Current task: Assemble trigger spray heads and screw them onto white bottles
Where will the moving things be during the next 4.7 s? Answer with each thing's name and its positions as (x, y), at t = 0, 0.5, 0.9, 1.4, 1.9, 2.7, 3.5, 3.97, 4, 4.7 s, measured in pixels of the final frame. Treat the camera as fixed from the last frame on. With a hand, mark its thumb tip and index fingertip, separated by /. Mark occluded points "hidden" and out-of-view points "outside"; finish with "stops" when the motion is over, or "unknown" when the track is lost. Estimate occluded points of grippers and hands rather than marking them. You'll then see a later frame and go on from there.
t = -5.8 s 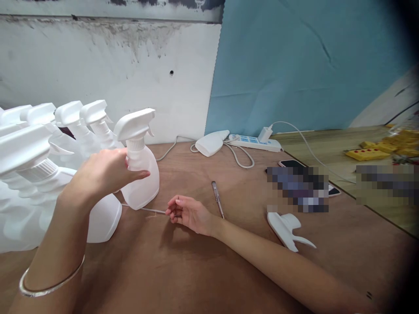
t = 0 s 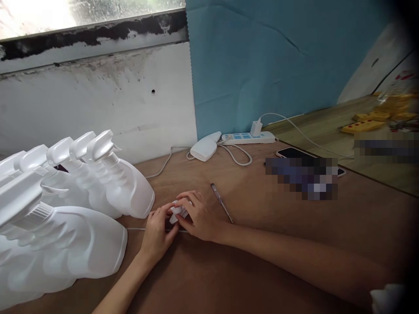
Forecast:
white trigger spray head: (177, 213) (177, 214) (174, 219) (179, 221) (179, 223) (175, 219) stops
left hand: (175, 221)/(175, 206) (174, 224)/(175, 209) (174, 226)/(176, 217) (177, 232)/(178, 222) (180, 229)/(176, 221) stops
right hand: (179, 215)/(176, 207) (178, 218)/(177, 208) (176, 220)/(176, 217) (176, 229)/(179, 224) (174, 235)/(179, 225) (179, 226)/(176, 222) (182, 225)/(173, 209) (183, 224)/(175, 215) stops

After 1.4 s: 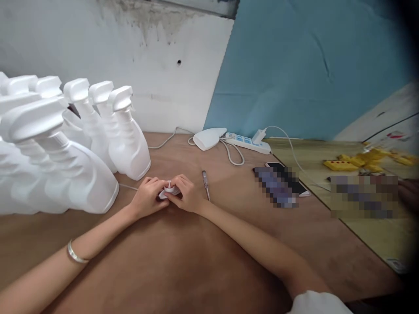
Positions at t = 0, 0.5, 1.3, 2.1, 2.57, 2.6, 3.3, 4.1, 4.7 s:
white trigger spray head: (169, 190) (169, 191) (166, 188) (167, 189) (166, 189) (166, 189) (165, 189) (167, 189) (163, 181)
left hand: (165, 198)/(169, 190) (169, 196)/(167, 189) (167, 195)/(165, 188) (168, 194)/(168, 186) (168, 194)/(167, 187) (168, 195)/(167, 187) (167, 194)/(166, 187) (167, 195)/(168, 187) (164, 188)/(157, 181)
right hand: (167, 194)/(170, 191) (163, 198)/(170, 192) (168, 194)/(167, 190) (171, 194)/(168, 179) (172, 194)/(168, 184) (173, 194)/(168, 185) (172, 194)/(167, 184) (173, 194)/(166, 183) (163, 202)/(168, 196)

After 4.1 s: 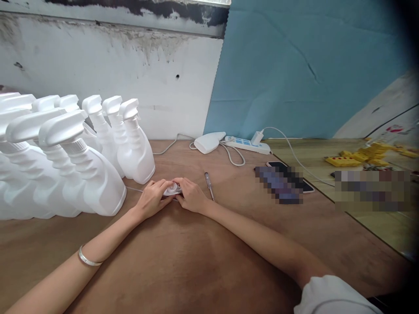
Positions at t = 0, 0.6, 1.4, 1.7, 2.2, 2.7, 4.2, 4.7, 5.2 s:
white trigger spray head: (172, 189) (168, 182) (169, 180) (171, 182) (173, 190) (175, 192) (177, 194) stops
thin white dip tube: (134, 189) (134, 189) (160, 182) (183, 176) (174, 174) (168, 164) (195, 165) (195, 165) (187, 158)
left hand: (173, 195)/(173, 187) (169, 188)/(162, 181) (168, 186)/(163, 180) (169, 188)/(165, 182) (173, 193)/(169, 186) (173, 196)/(172, 188) (175, 198)/(173, 189) (176, 199)/(174, 190) (176, 200)/(174, 192)
right hand: (178, 194)/(171, 183) (169, 201)/(173, 196) (184, 180)/(186, 178) (195, 173)/(194, 172) (198, 171)/(199, 170) (195, 175)/(194, 172) (180, 182)/(179, 177) (180, 182)/(179, 177) (177, 183)/(176, 186)

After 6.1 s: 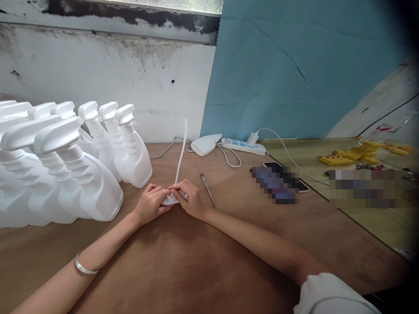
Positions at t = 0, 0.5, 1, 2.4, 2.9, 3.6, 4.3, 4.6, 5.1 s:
thin white dip tube: (182, 154) (170, 154) (167, 159) (153, 156) (165, 150) (161, 161) (170, 163) stops
right hand: (174, 192)/(170, 193) (172, 192)/(172, 194) (172, 193)/(171, 196) (171, 190)/(172, 197) (173, 191)/(172, 195) (168, 198)/(169, 194) (172, 195)/(171, 194) (188, 174)/(186, 174) (195, 167)/(197, 162)

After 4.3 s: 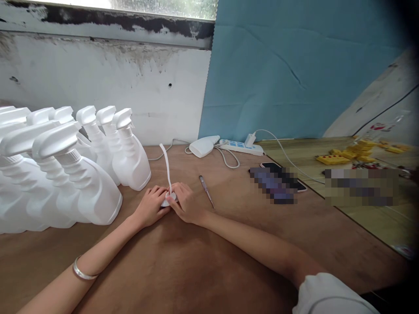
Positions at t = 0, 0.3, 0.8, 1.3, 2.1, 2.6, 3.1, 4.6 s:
thin white dip tube: (168, 166) (166, 167) (167, 166) (179, 165) (203, 163) (185, 156) (186, 155) (178, 156)
right hand: (170, 197)/(169, 196) (186, 176)/(184, 176) (194, 169)/(195, 164) (170, 195)/(167, 196) (175, 189)/(177, 192) (172, 189)/(169, 192) (171, 190)/(170, 193) (171, 194)/(169, 197)

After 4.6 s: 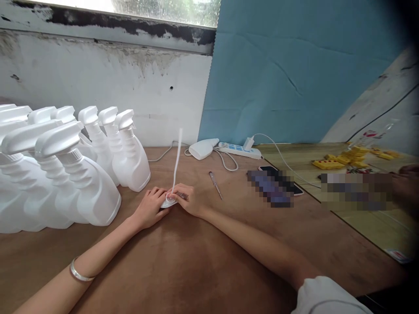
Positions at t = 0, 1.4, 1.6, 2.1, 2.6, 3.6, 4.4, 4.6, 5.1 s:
white trigger spray head: (169, 201) (172, 198) (172, 198) (172, 199) (173, 199) (165, 188) (155, 187) (150, 186) (148, 187)
thin white dip tube: (178, 158) (178, 164) (178, 164) (179, 164) (178, 165) (179, 155) (170, 166) (168, 167) (166, 169)
white bottle without spray head: (203, 148) (203, 148) (203, 148) (199, 148) (199, 150) hidden (211, 164) (202, 170) (196, 175)
left hand: (169, 207)/(172, 200) (170, 206)/(171, 199) (170, 206)/(171, 198) (170, 207)/(171, 200) (170, 206)/(171, 199) (163, 191)/(165, 190) (153, 182)/(154, 183) (147, 180)/(152, 182) (145, 180)/(148, 189)
right hand: (171, 195)/(169, 199) (188, 165)/(204, 153) (189, 161)/(205, 148) (194, 157)/(201, 148) (200, 158)/(203, 149) unknown

